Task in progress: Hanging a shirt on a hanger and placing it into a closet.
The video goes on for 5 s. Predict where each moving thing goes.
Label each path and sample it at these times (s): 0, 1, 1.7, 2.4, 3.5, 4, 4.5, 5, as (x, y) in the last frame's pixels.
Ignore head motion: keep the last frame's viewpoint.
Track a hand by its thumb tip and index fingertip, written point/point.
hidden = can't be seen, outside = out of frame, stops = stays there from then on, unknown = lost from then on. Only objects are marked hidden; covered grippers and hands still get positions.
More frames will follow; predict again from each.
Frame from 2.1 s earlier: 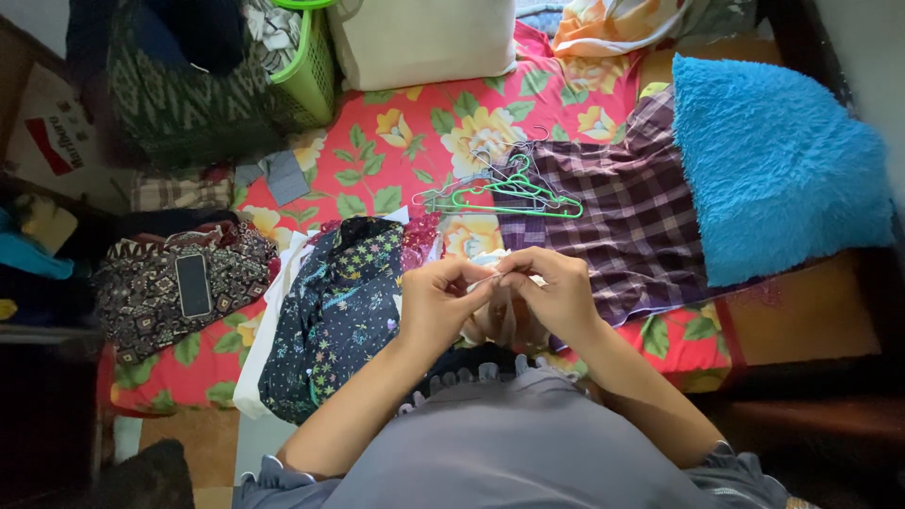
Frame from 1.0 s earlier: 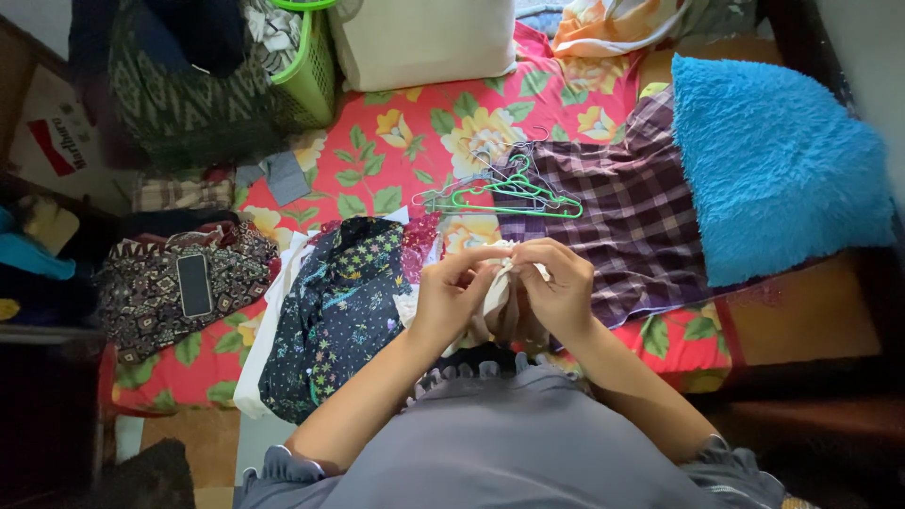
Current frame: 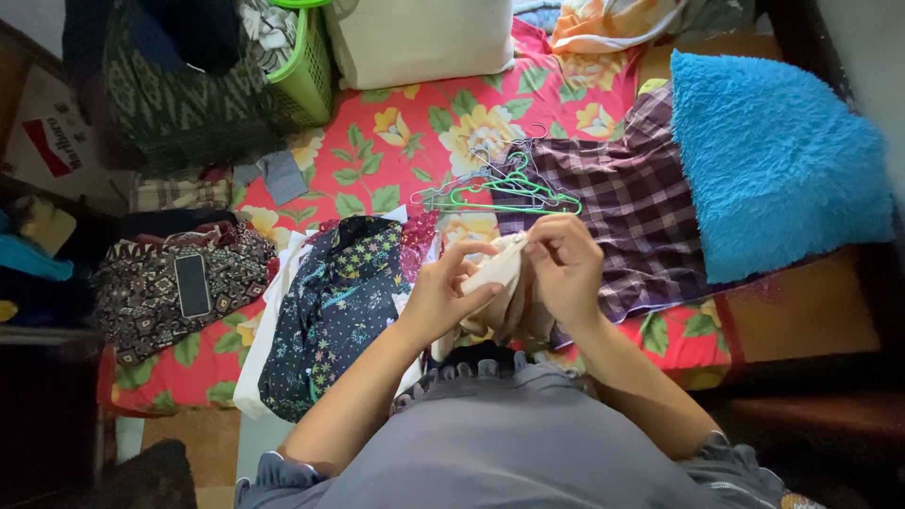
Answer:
cream blouse with blue lace-trimmed collar: (503, 290) (516, 289) (499, 305) (483, 296) (488, 305) stops
left hand: (494, 286)/(488, 249) (514, 286)/(506, 286) (507, 254)/(509, 268) (451, 262)/(440, 230) (482, 274)/(480, 268) (484, 272)/(480, 262) (484, 277)/(479, 272) (479, 281)/(476, 280)
right hand: (525, 239)/(531, 238) (533, 226)/(538, 221) (508, 272)/(509, 267) (523, 251)/(526, 244) (497, 262)/(496, 249) (495, 263)/(497, 258) (496, 268)/(496, 265) (491, 278)/(486, 265)

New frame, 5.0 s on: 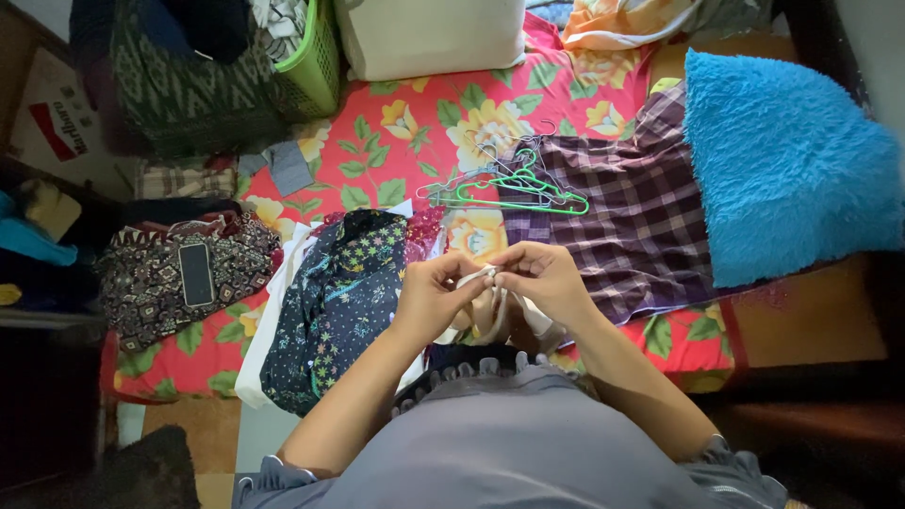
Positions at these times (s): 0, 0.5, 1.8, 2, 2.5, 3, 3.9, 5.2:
cream blouse with blue lace-trimmed collar: (491, 308) (493, 314) (499, 319) (497, 318) (489, 310) (481, 307) (487, 307) (479, 273)
left hand: (487, 280)/(483, 278) (483, 287)/(479, 279) (499, 294)/(489, 289) (490, 285)/(488, 272) (489, 271)/(488, 267) (478, 257)/(481, 261) (485, 272)/(485, 265) (482, 244)/(485, 232)

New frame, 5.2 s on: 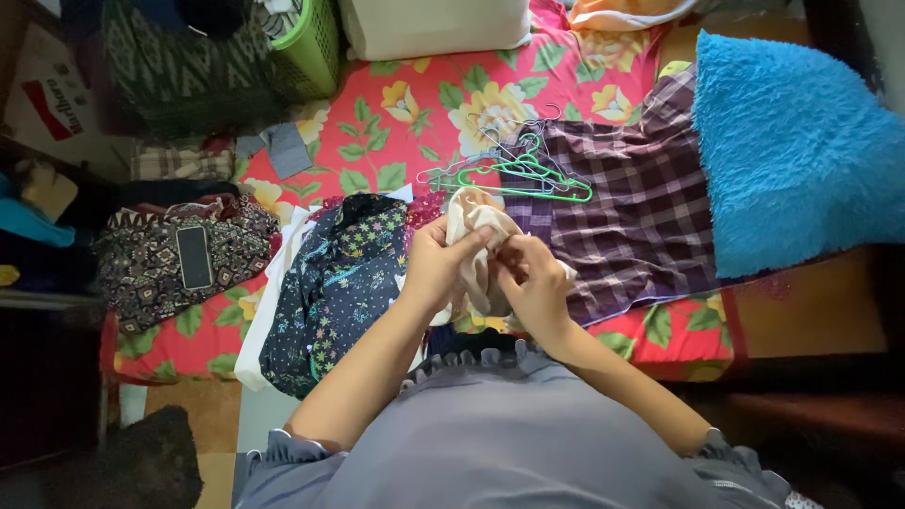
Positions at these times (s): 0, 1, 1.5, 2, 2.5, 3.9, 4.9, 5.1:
cream blouse with blue lace-trimmed collar: (482, 263) (479, 260) (486, 264) (479, 275) (486, 286) (490, 306) stops
left hand: (486, 233)/(488, 221) (479, 229)/(485, 221) (468, 238)/(465, 224) (465, 250)/(457, 231) (469, 277)/(482, 231) (496, 288)/(501, 242) (488, 277)/(488, 269) (486, 277)/(483, 266)
right hand: (497, 263)/(505, 248) (499, 256)/(506, 239) (521, 252)/(526, 241) (524, 275)/(527, 260) (524, 270)/(521, 253) (497, 287)/(497, 257) (501, 281)/(509, 267) (503, 281)/(504, 269)

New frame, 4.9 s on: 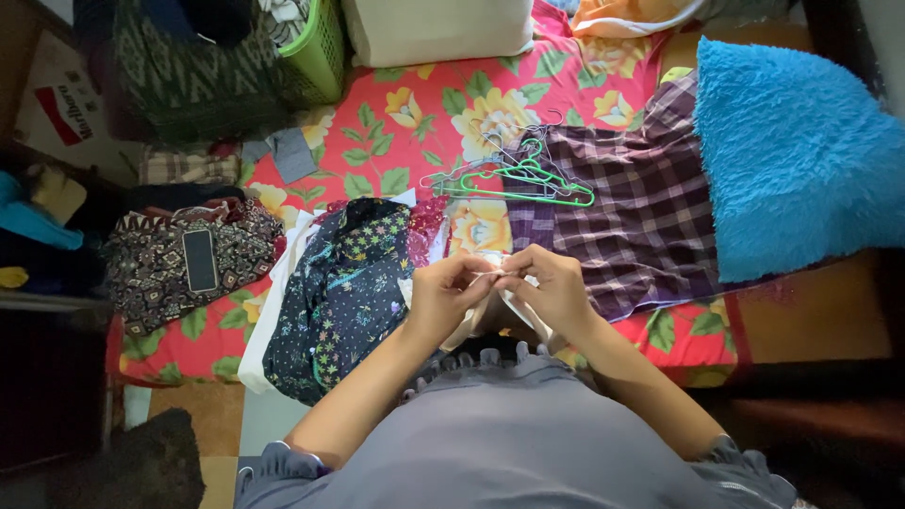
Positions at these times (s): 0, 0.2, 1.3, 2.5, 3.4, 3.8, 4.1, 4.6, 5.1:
cream blouse with blue lace-trimmed collar: (492, 301) (492, 300) (491, 294) (494, 297) (503, 289) (495, 290) (490, 315) (470, 335) (477, 337)
left hand: (489, 276)/(488, 268) (486, 276)/(484, 266) (490, 284)/(486, 276) (486, 282)/(481, 280) (478, 269)/(468, 259) (467, 280)/(445, 271) (450, 366)/(435, 351) (411, 491)/(430, 484) (419, 493)/(435, 485)
right hand: (502, 281)/(509, 267) (504, 281)/(505, 269) (506, 280)/(511, 273) (502, 275)/(496, 262) (520, 256)/(513, 238) (518, 246)/(514, 230) (496, 288)/(484, 271) (468, 283)/(452, 291) (476, 295)/(472, 298)

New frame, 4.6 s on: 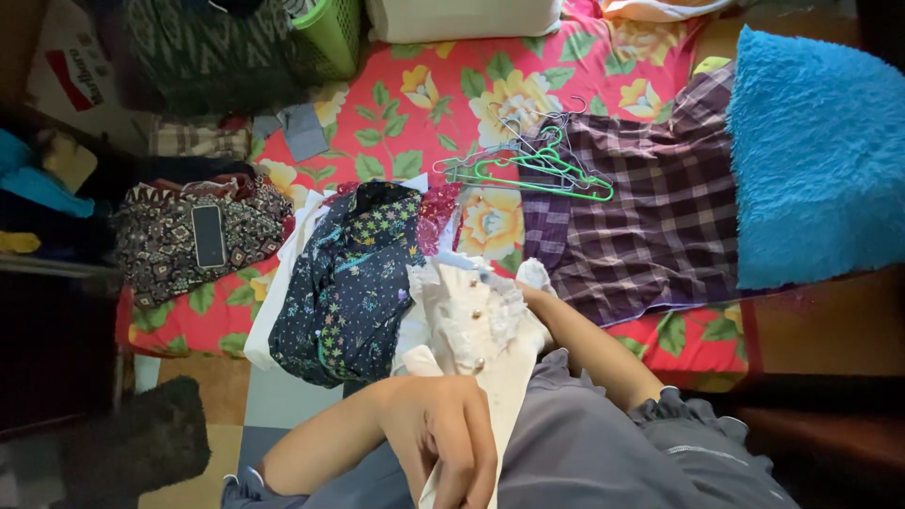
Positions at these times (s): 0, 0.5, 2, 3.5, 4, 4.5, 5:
cream blouse with blue lace-trimmed collar: (481, 336) (488, 339) (564, 280) (516, 280) (517, 256) (490, 204) (532, 225)
grey wire hanger: hidden hidden (656, 98) (627, 260) (763, 212) (737, 256) (611, 225)
left hand: outside/(437, 508) outside (530, 256)/(535, 206) (519, 250)/(540, 230) (490, 196)/(488, 193) (441, 151)/(485, 90) (514, 210)/(559, 139)
right hand: (479, 277)/(463, 283) (487, 289)/(483, 292) (628, 245)/(592, 234) (659, 269)/(639, 268) (794, 267)/(768, 257) (803, 334)/(784, 319) (718, 309)/(713, 288)

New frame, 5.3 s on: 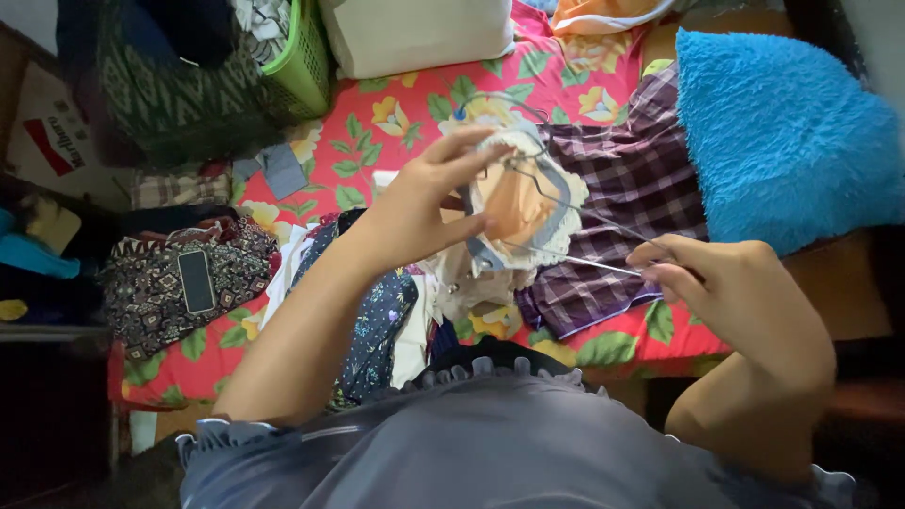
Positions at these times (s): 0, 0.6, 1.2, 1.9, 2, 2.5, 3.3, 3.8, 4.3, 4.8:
cream blouse with blue lace-trimmed collar: (502, 233) (508, 247) (493, 251) (509, 260) (518, 257) (507, 255) (487, 271) (491, 269) (492, 256) (492, 255)
grey wire hanger: (552, 219) (536, 237) (523, 223) (475, 221) (476, 219) (473, 229) (465, 238) (470, 237) (474, 232) (485, 230)
left hand: (481, 220)/(512, 141) (503, 212)/(516, 188) (474, 198)/(490, 180) (437, 221)/(437, 216) (442, 223)/(444, 222) (476, 250)/(465, 225) (470, 248)/(472, 229) (472, 242)/(478, 223) (482, 253)/(476, 227) (489, 254)/(485, 233)
right hand: (648, 267)/(639, 253) (637, 278)/(633, 269) (600, 226)/(588, 219) (602, 233)/(620, 221) (607, 229)/(631, 215) (578, 219)/(596, 198) (500, 256)/(517, 220) (502, 260)/(513, 236) (495, 260)/(497, 240) (497, 252)/(499, 238)

